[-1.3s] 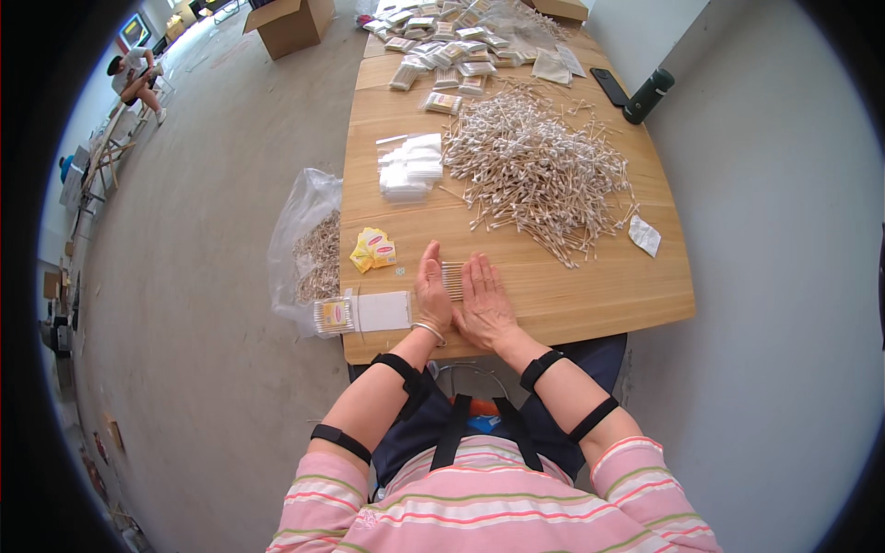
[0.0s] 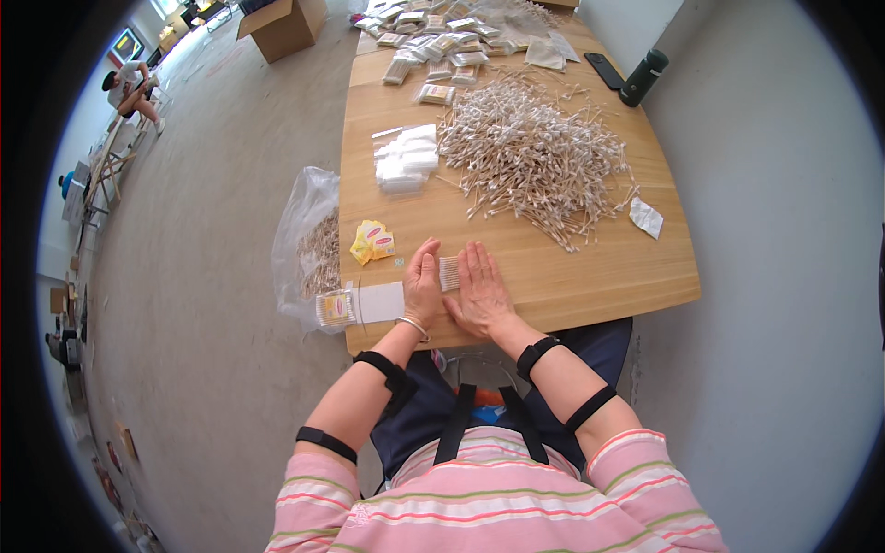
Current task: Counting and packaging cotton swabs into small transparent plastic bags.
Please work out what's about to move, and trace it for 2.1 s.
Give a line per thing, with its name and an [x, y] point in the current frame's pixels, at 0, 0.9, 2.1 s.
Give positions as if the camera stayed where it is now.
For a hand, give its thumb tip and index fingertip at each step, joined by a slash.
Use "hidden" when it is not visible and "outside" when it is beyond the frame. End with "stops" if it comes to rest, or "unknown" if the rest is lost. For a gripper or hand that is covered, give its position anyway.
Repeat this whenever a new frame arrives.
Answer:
left hand: [427, 252]/[433, 241] [474, 327]/[458, 280] [479, 308]/[454, 264]

